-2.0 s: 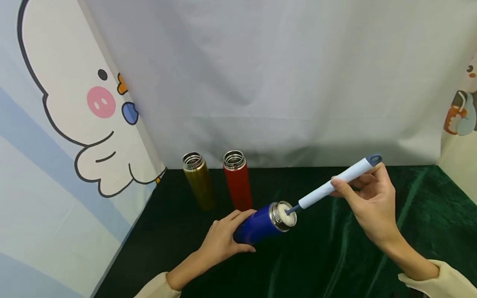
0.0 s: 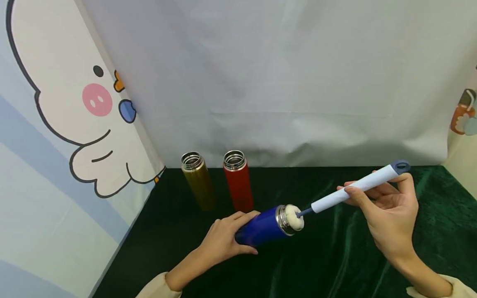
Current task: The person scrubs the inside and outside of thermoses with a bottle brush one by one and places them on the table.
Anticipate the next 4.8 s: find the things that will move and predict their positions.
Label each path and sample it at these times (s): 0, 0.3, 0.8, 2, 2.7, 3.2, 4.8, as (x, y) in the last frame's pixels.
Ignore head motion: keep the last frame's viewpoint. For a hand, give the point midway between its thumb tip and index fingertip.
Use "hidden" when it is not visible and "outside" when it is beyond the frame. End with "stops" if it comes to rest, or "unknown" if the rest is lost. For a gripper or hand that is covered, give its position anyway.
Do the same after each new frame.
sponge bottle brush with light blue handle: (331, 199) (302, 216) (309, 205) (298, 222) (327, 198) (293, 217) (381, 173)
right hand: (349, 180) (319, 201) (331, 180) (314, 211) (352, 178) (301, 202) (405, 150)

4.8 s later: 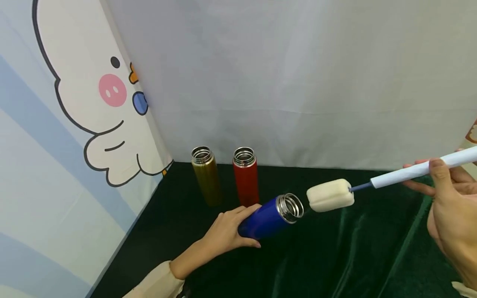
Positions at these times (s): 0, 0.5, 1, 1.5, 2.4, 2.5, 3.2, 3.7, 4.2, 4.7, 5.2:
blue thermos: (268, 219) (270, 218) (279, 229) (276, 225) (279, 231) (278, 230) (275, 221) (272, 220) (280, 232) (281, 215) (286, 219)
sponge bottle brush with light blue handle: (395, 177) (374, 201) (374, 189) (386, 195) (377, 195) (380, 194) (396, 213) (397, 214) (354, 196) (341, 225) (341, 220)
left hand: (257, 220) (260, 219) (264, 226) (262, 224) (265, 228) (264, 227) (263, 221) (264, 222) (275, 225) (274, 209) (277, 212)
right hand: (422, 154) (399, 177) (408, 172) (415, 174) (412, 178) (414, 178) (422, 195) (430, 196) (375, 191) (354, 213) (354, 206)

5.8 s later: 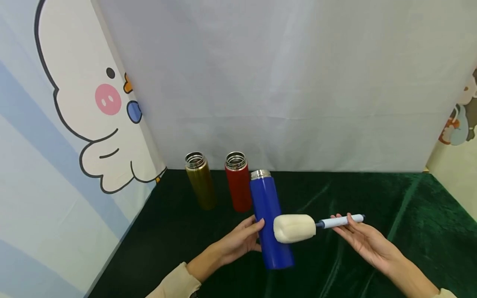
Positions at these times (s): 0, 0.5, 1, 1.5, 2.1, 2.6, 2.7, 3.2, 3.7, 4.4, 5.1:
blue thermos: (271, 221) (270, 215) (282, 237) (275, 214) (280, 224) (274, 220) (273, 217) (280, 221) (283, 230) (281, 221) (279, 225)
sponge bottle brush with light blue handle: (329, 223) (331, 235) (331, 201) (335, 233) (329, 215) (330, 222) (332, 231) (331, 219) (334, 207) (333, 228) (327, 208)
left hand: (264, 212) (262, 208) (272, 222) (265, 208) (270, 214) (268, 213) (265, 209) (270, 213) (275, 220) (271, 213) (270, 217)
right hand: (340, 211) (338, 216) (340, 197) (343, 214) (337, 204) (337, 211) (337, 215) (337, 208) (343, 203) (336, 210) (342, 204)

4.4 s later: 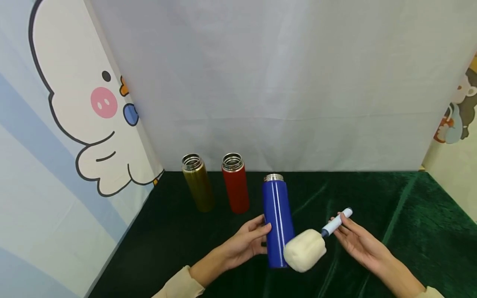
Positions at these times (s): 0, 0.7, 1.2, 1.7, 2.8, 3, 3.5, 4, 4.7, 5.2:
blue thermos: (278, 222) (276, 225) (271, 214) (281, 225) (272, 216) (281, 226) (276, 223) (273, 213) (281, 235) (275, 216)
sponge bottle brush with light blue handle: (330, 228) (324, 208) (332, 229) (326, 207) (331, 224) (327, 207) (331, 213) (335, 227) (329, 196) (330, 218)
left hand: (268, 214) (267, 218) (264, 209) (271, 217) (265, 208) (269, 215) (266, 211) (263, 205) (271, 222) (264, 209)
right hand: (333, 210) (339, 204) (345, 214) (344, 200) (343, 210) (344, 202) (347, 206) (346, 211) (346, 193) (344, 209)

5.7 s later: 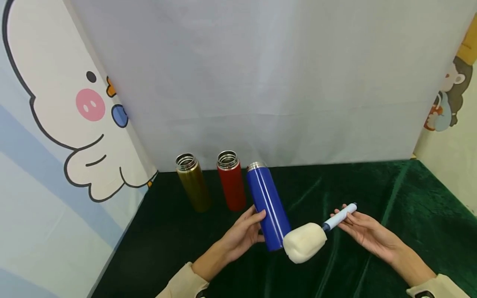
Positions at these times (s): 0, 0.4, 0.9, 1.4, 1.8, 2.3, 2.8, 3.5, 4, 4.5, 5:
blue thermos: (268, 207) (281, 225) (275, 215) (271, 206) (272, 210) (280, 221) (270, 208) (278, 221) (273, 208) (281, 225) (273, 210)
sponge bottle brush with light blue handle: (332, 222) (327, 193) (328, 209) (334, 222) (329, 218) (323, 193) (333, 220) (325, 191) (329, 223) (323, 196) (329, 212)
left hand: (262, 202) (270, 217) (267, 208) (260, 200) (263, 204) (270, 214) (263, 203) (268, 211) (263, 202) (272, 216) (263, 202)
right hand: (337, 207) (342, 192) (343, 201) (342, 207) (337, 202) (338, 193) (337, 204) (338, 192) (336, 207) (336, 192) (340, 202)

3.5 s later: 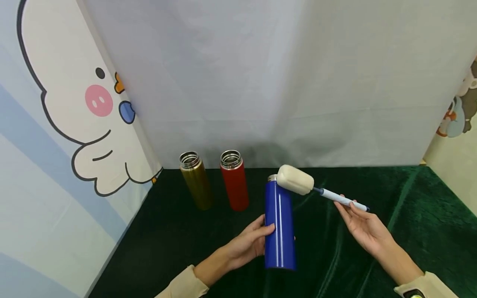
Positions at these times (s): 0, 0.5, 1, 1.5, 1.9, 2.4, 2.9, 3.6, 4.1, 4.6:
blue thermos: (279, 223) (275, 210) (283, 227) (275, 212) (271, 210) (282, 226) (280, 212) (285, 222) (277, 215) (275, 212)
sponge bottle brush with light blue handle: (329, 195) (332, 227) (327, 199) (332, 216) (336, 221) (332, 195) (333, 220) (329, 202) (330, 215) (332, 223)
left hand: (270, 213) (266, 203) (274, 217) (266, 204) (266, 204) (272, 215) (269, 201) (274, 216) (267, 206) (268, 207)
right hand: (342, 196) (339, 211) (340, 195) (345, 206) (344, 207) (342, 197) (342, 210) (341, 199) (341, 207) (339, 209)

